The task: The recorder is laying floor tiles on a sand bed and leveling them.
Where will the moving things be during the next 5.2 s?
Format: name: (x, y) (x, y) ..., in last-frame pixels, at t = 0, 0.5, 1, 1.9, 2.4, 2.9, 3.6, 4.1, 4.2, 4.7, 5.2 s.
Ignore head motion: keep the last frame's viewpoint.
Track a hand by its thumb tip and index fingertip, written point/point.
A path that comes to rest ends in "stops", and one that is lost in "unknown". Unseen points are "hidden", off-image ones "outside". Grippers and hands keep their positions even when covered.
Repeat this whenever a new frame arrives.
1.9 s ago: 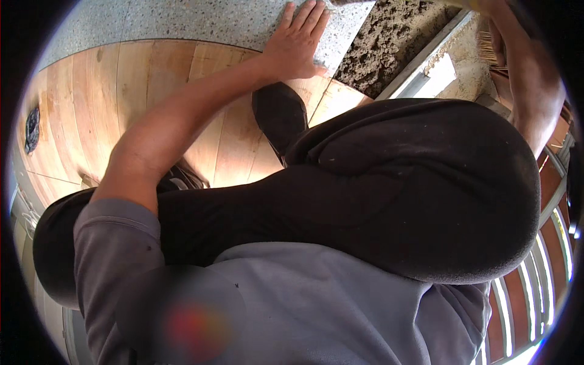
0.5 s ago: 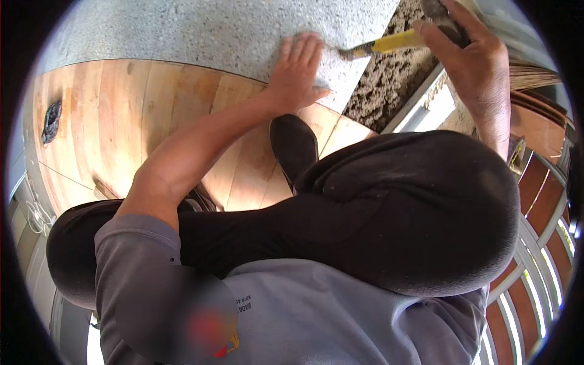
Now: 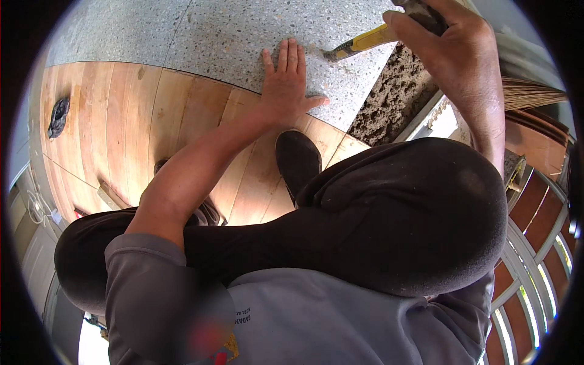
yellow-handled hammer: (379, 36) outside outside outside outside hidden outside outside outside outside outside
left hand: (327, 98)/(300, 46) (326, 98)/(299, 47) (345, 52)/(339, 8) (343, 42)/outside (338, 24)/outside (340, 25)/outside outside outside unknown
right hand: (407, 21)/outside outside unknown

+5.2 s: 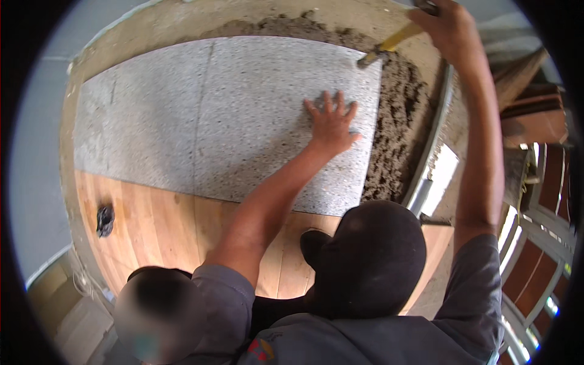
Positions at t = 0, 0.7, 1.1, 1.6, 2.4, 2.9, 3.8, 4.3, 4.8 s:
yellow-handled hammer: (400, 36) (404, 66) (392, 117) (392, 111) (342, 109) (327, 100) (337, 89) (341, 87) (339, 83)
left hand: (360, 137)/(354, 103) (356, 145)/(347, 106) (351, 159)/(337, 114) (276, 119)/(239, 107) (241, 114)/(207, 108) (235, 81)/(211, 73) (222, 77)/(206, 63) (198, 208)/(187, 192) (208, 203)/(196, 189)
right hand: (422, 18)/outside (427, 45)/(423, 22) (412, 102)/(411, 67) (403, 88)/(400, 54) (356, 88)/(347, 46) (338, 80)/(328, 39) (355, 69)/(343, 33) (349, 49)/(337, 18) (335, 43)/(326, 10)

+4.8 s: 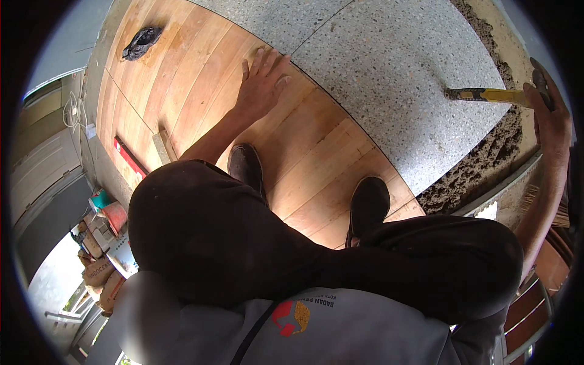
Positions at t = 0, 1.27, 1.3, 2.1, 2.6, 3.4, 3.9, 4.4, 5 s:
yellow-handled hammer: (506, 97) (340, 54) (337, 54) (318, 45) (315, 52) (320, 53) (331, 39) (352, 30) (401, 30)
left hand: (288, 79)/(286, 58) (318, 105)/(321, 80) (318, 105)/(321, 79) unknown
right hand: (529, 78)/(537, 59) (358, 31)/outside (353, 32)/outside (331, 21)/outside (332, 27)/outside (329, 28)/outside (362, 23)/outside (381, 12)/outside (430, 20)/outside

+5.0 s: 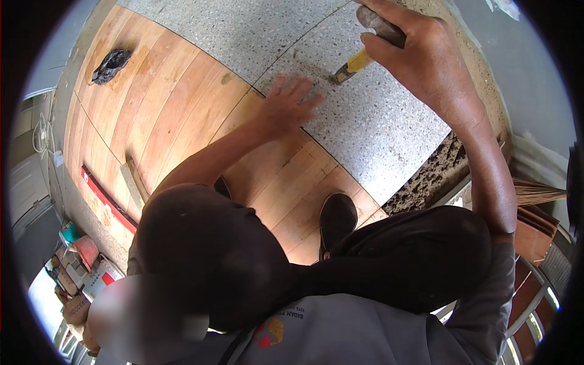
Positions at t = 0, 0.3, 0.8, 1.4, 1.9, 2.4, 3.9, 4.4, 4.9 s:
yellow-handled hammer: (362, 57) (381, 52) (395, 61) (401, 75) (456, 131) (457, 163) hidden (443, 207) (435, 210)
left hand: (310, 116)/(319, 94) (315, 120)/(325, 99) (314, 119)/(324, 98) (328, 136)/(340, 116) (302, 121)/(322, 97) (364, 16)/outside (355, 200)/(373, 195) (354, 195)/(374, 192) (356, 162)/(375, 132)
right hand: (390, 47)/(378, 10) (393, 33)/outside (424, 55)/(414, 18) (416, 66)/(411, 24) (470, 132)/(485, 96) (469, 174)/(485, 147) (474, 176)/(490, 158) (456, 201)/(476, 178) (447, 204)/(466, 180)

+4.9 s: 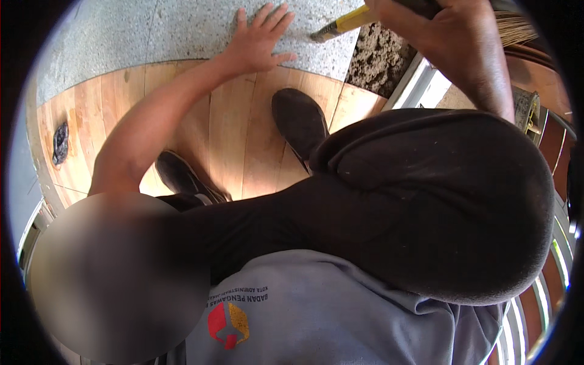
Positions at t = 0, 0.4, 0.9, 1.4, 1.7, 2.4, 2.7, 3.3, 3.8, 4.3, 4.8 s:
yellow-handled hammer: (357, 17) (348, 33) (349, 40) (351, 40) (349, 34) (342, 31) (344, 35) (337, 31) (342, 28) (335, 20) (341, 21)
left hand: (289, 53)/(288, 15) (290, 60)/(286, 13) (291, 67)/(285, 12) unknown
right hand: outside (366, 8)/outside (366, 16)/outside (364, 7)/outside outside outside outside outside outside outside outside

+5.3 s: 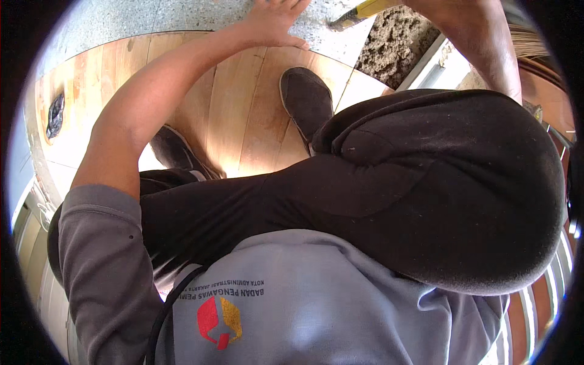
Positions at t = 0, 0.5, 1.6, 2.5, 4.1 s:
yellow-handled hammer: (372, 6) (364, 1) outside outside outside

